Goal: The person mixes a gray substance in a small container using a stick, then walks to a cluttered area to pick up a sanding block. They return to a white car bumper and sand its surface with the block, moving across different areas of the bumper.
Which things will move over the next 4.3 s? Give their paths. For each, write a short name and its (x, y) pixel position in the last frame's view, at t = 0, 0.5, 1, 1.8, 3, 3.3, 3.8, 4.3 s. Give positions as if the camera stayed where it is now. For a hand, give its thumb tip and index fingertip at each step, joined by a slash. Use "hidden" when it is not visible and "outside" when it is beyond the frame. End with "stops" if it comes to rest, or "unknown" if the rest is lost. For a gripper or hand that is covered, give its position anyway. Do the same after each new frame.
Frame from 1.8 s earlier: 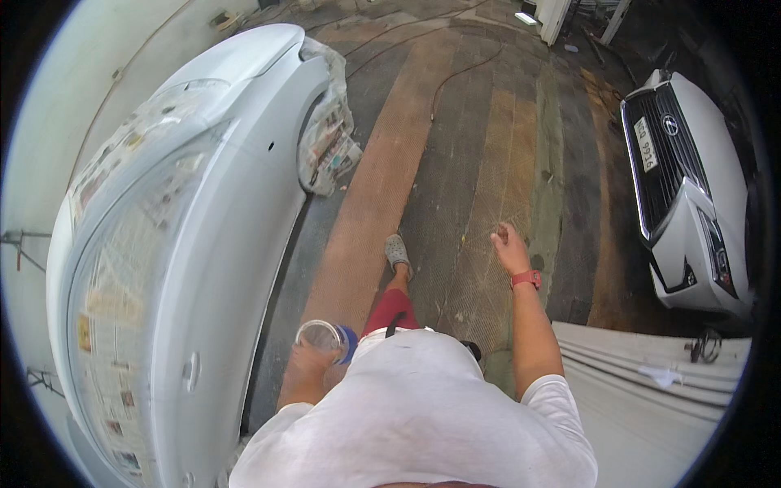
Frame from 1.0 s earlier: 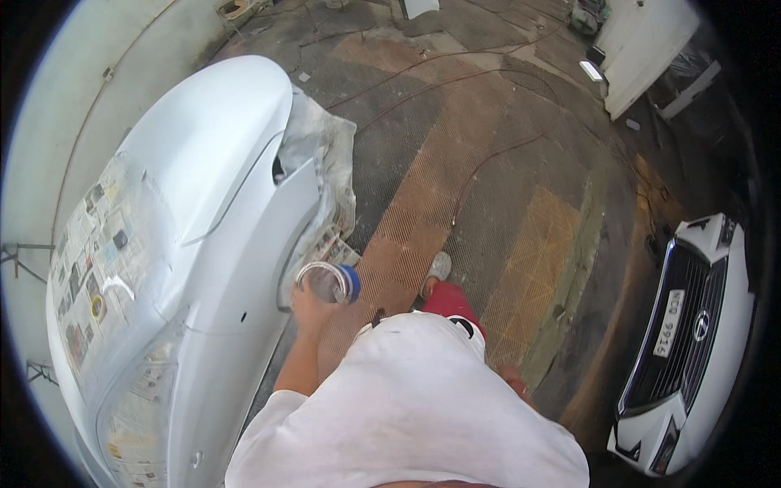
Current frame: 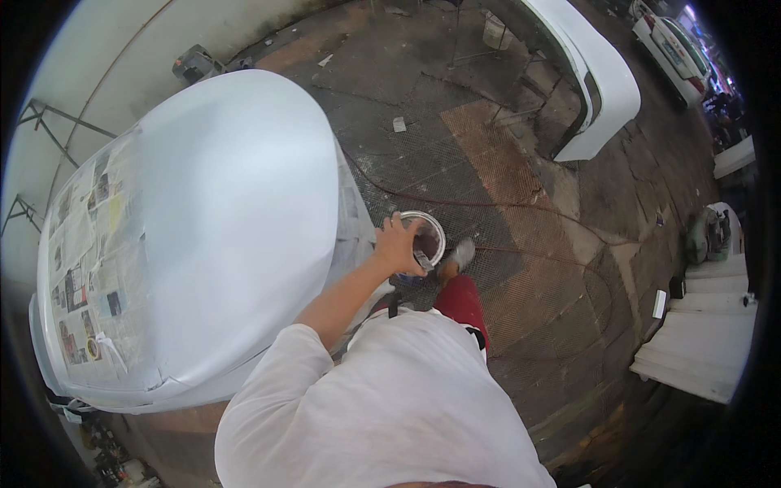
blue metal can of gray filler: (417, 240) (396, 101) (343, 53) (252, 31) (181, 50) (178, 43) (183, 43) (185, 45)
flat metal mixing stick: (422, 260) (407, 110) (352, 56) (256, 31) (184, 48) (181, 41) stops
left hand: (419, 273)/(418, 219) (408, 122)/(383, 87) (355, 61)/(333, 49) (262, 32)/(240, 32) (186, 49)/(175, 52) (183, 43)/(174, 43) (188, 43)/(179, 43) (189, 45)/(176, 54)
right hand: (488, 375)/(496, 373) (546, 158)/(554, 160) (461, 101)/(466, 103) (364, 15)/(372, 16) (249, 34)/(257, 34) (209, 28)/(213, 28) (194, 34)/(195, 33) (184, 40)/(184, 40)

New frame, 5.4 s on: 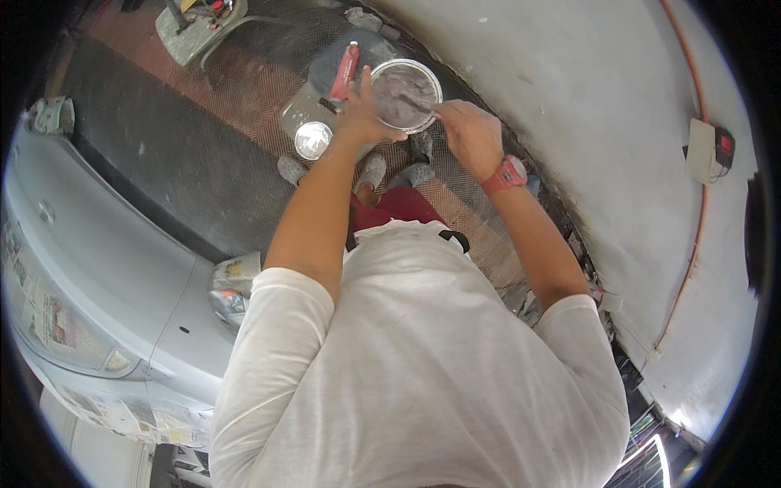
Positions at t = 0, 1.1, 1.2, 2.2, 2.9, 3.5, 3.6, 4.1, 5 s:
flat metal mixing stick: (421, 107) (412, 93) (415, 97) (419, 83) (426, 86) (407, 113) (424, 95) (411, 116) (415, 82)
right hand: (444, 119)/(436, 108) (415, 95)/(424, 101) (418, 99)/(426, 105) (437, 94)/(429, 87) (439, 97)/(432, 90) (421, 117)/(415, 112) (435, 103)/(426, 97) (425, 118)/(418, 114) (431, 89)/(428, 85)

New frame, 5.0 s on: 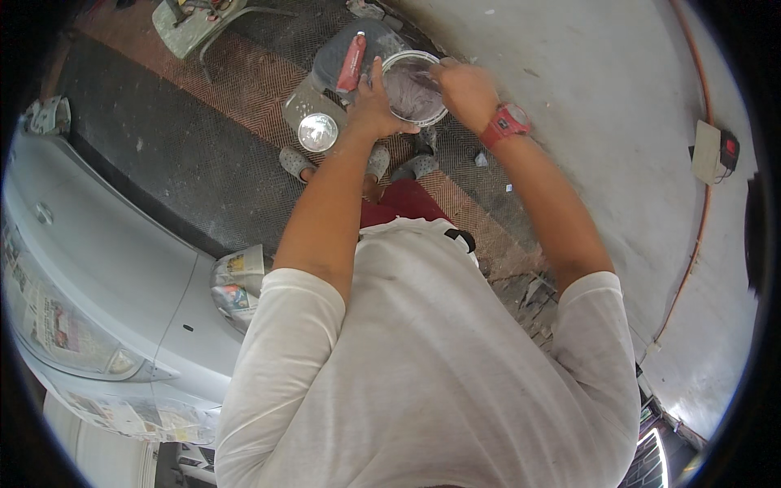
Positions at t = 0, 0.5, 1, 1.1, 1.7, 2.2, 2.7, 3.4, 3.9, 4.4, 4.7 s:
flat metal mixing stick: (426, 76) (435, 99) (444, 84) (442, 79) (431, 86) (430, 92) (406, 78) (421, 74) (427, 98) (405, 113) (427, 75)
right hand: (443, 83)/(439, 79) (441, 101)/(444, 102) (456, 81)/(455, 85) (450, 83)/(451, 85) (451, 82)/(448, 85) (444, 102)/(439, 96) (409, 76)/(405, 77) (431, 79)/(428, 77) (433, 96)/(428, 95) (420, 115)/(411, 111) (442, 86)/(433, 80)

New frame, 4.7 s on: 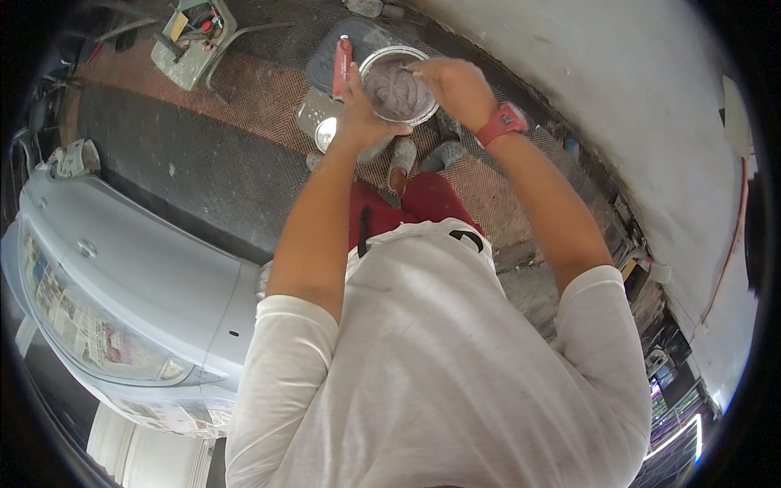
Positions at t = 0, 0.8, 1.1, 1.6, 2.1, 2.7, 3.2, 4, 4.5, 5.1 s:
flat metal mixing stick: (408, 71) (393, 88) (406, 98) (409, 108) (407, 93) (391, 86) (400, 88) (412, 93) (414, 94) (418, 99)
left hand: (407, 126)/(348, 57) (411, 133)/(351, 66) (411, 131)/(351, 65) (414, 130)/(355, 64) (417, 130)/(360, 63) (423, 129)/(364, 61) (423, 128)/(365, 61) (421, 126)/(362, 60) (408, 128)/(367, 58) (394, 130)/(372, 59)
right hand: (425, 79)/(416, 74) (420, 108)/(393, 92) (424, 113)/(405, 101) (428, 112)/(409, 101) (419, 99)/(415, 88) (418, 91)/(409, 81) (420, 94)/(409, 83) (430, 105)/(414, 95) (457, 128)/(427, 111) (445, 127)/(427, 113)

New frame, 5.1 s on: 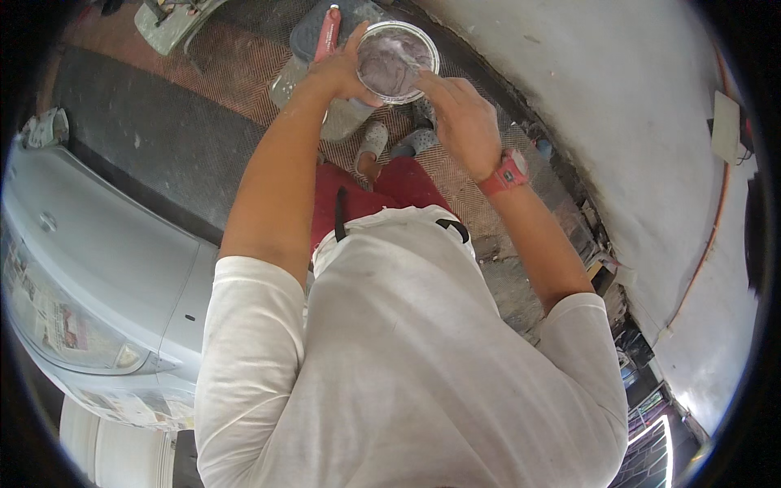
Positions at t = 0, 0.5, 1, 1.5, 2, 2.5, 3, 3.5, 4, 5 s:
blue metal can of gray filler: (397, 62) (388, 69) (389, 72) (389, 69) (387, 71) (384, 73) stops
flat metal mixing stick: (411, 66) (422, 65) (411, 61) (409, 69) (394, 64) (395, 61) (408, 64) (395, 53) (390, 62) (389, 70)
left hand: (376, 101)/(365, 28) (347, 95)/(362, 23) (366, 105)/(354, 26) (384, 116)/(355, 27) (374, 116)/(356, 25) (371, 113)/(349, 29) (373, 114)/(348, 30) (360, 114)/(352, 29) stops
right hand: (436, 98)/(420, 80) (446, 107)/(430, 85) (434, 100)/(417, 81) (433, 93)/(425, 82) (408, 94)/(403, 80) (408, 91)/(405, 78) (427, 94)/(415, 74) (411, 73)/(406, 62) (414, 85)/(399, 67) (416, 74)/(404, 60)

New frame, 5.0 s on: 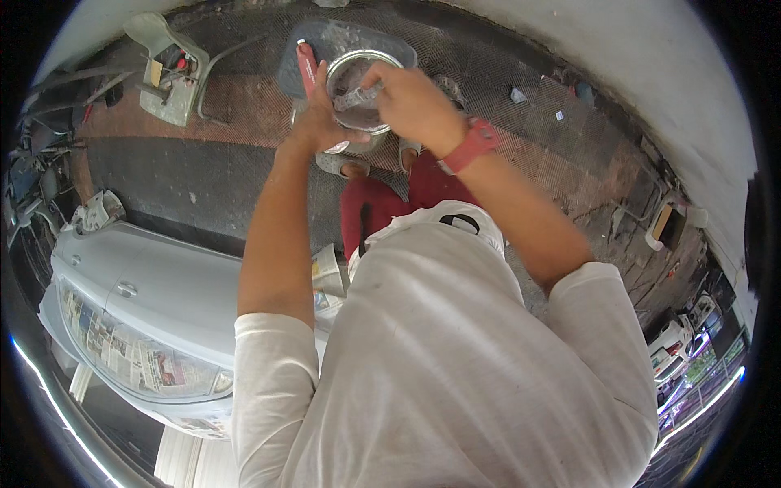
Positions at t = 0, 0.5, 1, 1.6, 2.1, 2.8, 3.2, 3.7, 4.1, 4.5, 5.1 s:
blue metal can of gray filler: (366, 93) (369, 91) (368, 94) (373, 92) (376, 89) stops
flat metal mixing stick: (356, 98) (367, 100) (372, 92) (379, 95) (384, 99) (383, 95) (382, 94) (390, 99) (396, 102) (377, 72) (366, 71)
left hand: (363, 138)/(319, 64) (364, 138)/(321, 63) (365, 137)/(321, 63) (369, 136)/(327, 61) (377, 134)/(335, 59) (376, 139)/(335, 63) (374, 131)/(331, 59) stops
right hand: (383, 90)/(368, 81) (380, 98)/(368, 90) (389, 88)/(371, 81) (397, 87)/(384, 90) (393, 82)/(390, 84) (382, 85)/(382, 84) (396, 82)/(396, 81) (405, 99)/(404, 96) (398, 106)/(398, 110) (398, 75)/(398, 76) (388, 79)/(389, 77)

